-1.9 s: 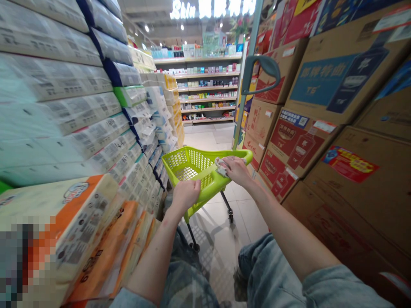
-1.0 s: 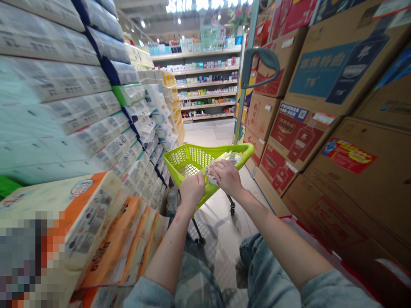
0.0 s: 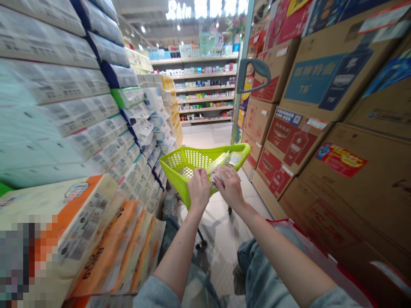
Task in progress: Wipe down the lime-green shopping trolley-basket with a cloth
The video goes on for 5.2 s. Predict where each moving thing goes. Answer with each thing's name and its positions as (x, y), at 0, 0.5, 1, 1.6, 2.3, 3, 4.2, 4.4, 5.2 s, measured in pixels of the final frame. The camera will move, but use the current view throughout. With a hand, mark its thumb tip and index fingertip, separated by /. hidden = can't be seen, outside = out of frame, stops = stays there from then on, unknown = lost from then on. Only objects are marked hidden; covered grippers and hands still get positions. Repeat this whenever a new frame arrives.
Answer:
lime-green shopping trolley: (198, 171) (196, 172) (199, 172) (200, 171) (202, 170) (204, 172) (207, 178) (206, 181) (203, 187)
whitish cleaning cloth: (217, 175) (208, 182) (224, 177) (227, 176) (215, 176) (236, 177) (251, 173) (254, 173) (257, 175)
left hand: (202, 171)/(205, 172) (193, 172)/(197, 164) (198, 181)/(202, 176) (204, 188)/(209, 174) (205, 190)/(210, 173) (221, 186)/(223, 174) (240, 192)/(240, 180) (242, 195)/(244, 182) (245, 199)/(247, 185)
right hand: (215, 178)/(212, 176) (207, 180)/(211, 185) (225, 171)/(229, 182) (225, 184)/(224, 174) (215, 179)/(222, 178) (238, 183)/(239, 180) (245, 174)/(257, 178) (248, 174)/(259, 178) (251, 176)/(261, 179)

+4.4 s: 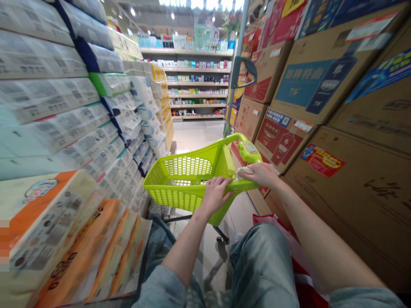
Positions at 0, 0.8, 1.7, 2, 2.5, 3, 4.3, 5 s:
lime-green shopping trolley: (195, 179) (192, 186) stops
whitish cleaning cloth: (243, 172) (246, 174) (257, 179) (262, 180) (262, 183) (258, 176) (229, 173) (230, 164)
left hand: (231, 193)/(233, 180) (234, 198)/(236, 184) (229, 198)/(227, 188) (230, 196)/(223, 194) (230, 196)/(223, 193) (231, 197)/(224, 194) (218, 194)/(209, 199) (219, 192)/(212, 196)

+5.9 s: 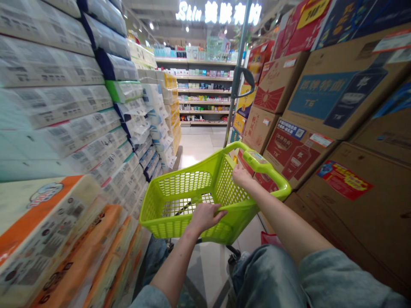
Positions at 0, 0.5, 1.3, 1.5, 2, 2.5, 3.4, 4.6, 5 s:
whitish cleaning cloth: (235, 164) (244, 182) (264, 194) (280, 190) (276, 186) (279, 192) (266, 185) (253, 162) (255, 170)
left hand: (226, 211)/(216, 214) (227, 211)/(218, 212) (225, 211)/(216, 213) (225, 211)/(216, 212) (221, 207)/(212, 210) (224, 207)/(228, 202) (228, 202)/(229, 199) (250, 215)/(252, 206) (249, 214)/(251, 202)
right hand: (237, 173)/(238, 166) (243, 186)/(242, 174) (263, 200)/(259, 195) (276, 193)/(270, 190) (278, 181)/(275, 190) (281, 188)/(275, 194) (279, 186)/(268, 181) (252, 161)/(247, 157) (255, 169)/(249, 166)

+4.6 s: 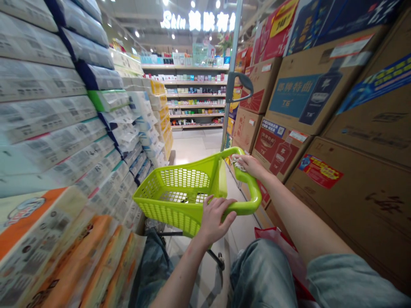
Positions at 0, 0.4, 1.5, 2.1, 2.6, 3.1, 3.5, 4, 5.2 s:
lime-green shopping trolley: (193, 192) (192, 193) (191, 201) (190, 198) (190, 198) (191, 200) (196, 201) (196, 199) (196, 195)
whitish cleaning cloth: (238, 162) (240, 169) (255, 203) (229, 200) (232, 186) (224, 174) (219, 167) (225, 181) (260, 189)
left hand: (235, 212)/(237, 203) (234, 211)/(236, 200) (224, 222)/(217, 207) (219, 208)/(220, 201) (214, 212)/(214, 202) (222, 216)/(221, 206) (225, 221)/(225, 212) (228, 215)/(225, 207) (219, 209)/(219, 204)
right hand: (238, 160)/(232, 158) (240, 168)/(234, 165) (263, 208)/(254, 199) (230, 203)/(226, 198) (233, 175)/(233, 177) unknown

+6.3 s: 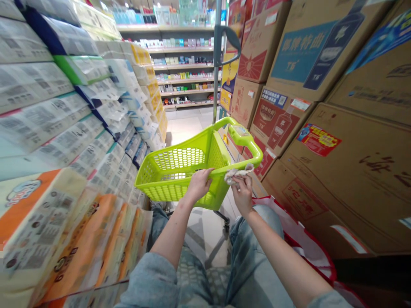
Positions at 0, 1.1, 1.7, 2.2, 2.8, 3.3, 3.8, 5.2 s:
lime-green shopping trolley: (193, 169) (194, 168) (194, 166) (196, 163) (198, 161) (197, 162) (193, 165) (189, 168)
whitish cleaning cloth: (236, 175) (231, 185) (226, 200) (227, 194) (221, 205) (225, 197) (235, 172) (212, 159)
left hand: (211, 179)/(214, 170) (213, 181)/(214, 171) (214, 182)/(214, 172) (215, 179)/(215, 169) (215, 178)/(216, 167) (213, 177)/(215, 166) (211, 178)/(215, 165) (198, 184)/(200, 168)
right hand: (234, 182)/(231, 177) (228, 191)/(227, 186) (219, 201)/(218, 202) (220, 195)/(219, 192) (217, 206)/(216, 204) (219, 199)/(218, 196) (230, 174)/(228, 173) (212, 168)/(208, 164)

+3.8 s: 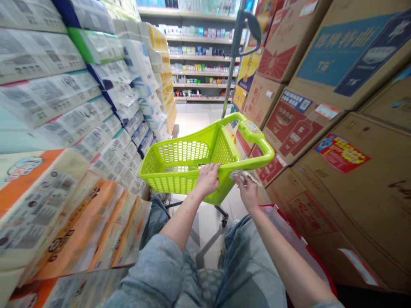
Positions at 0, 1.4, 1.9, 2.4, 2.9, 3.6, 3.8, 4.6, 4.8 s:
lime-green shopping trolley: (199, 163) (194, 164) (198, 163) (202, 163) (205, 163) (205, 168) (204, 169) stops
whitish cleaning cloth: (243, 176) (219, 159) (214, 161) (231, 160) (225, 163) (213, 177) (215, 179) (236, 184) (229, 188)
left hand: (216, 179)/(222, 166) (201, 182)/(205, 167) (189, 181)/(194, 166) (196, 183)/(201, 170) (205, 186)/(206, 171) (208, 193)/(210, 187) (206, 192)/(203, 198) (209, 193)/(208, 199) (208, 194)/(208, 197)
right hand: (237, 177)/(234, 175) (219, 169)/(214, 163) (216, 170)/(207, 160) (235, 165)/(233, 160) (227, 166)/(224, 161) (216, 183)/(212, 178) (219, 185)/(214, 180) (233, 185)/(233, 184) (225, 190)/(224, 190)

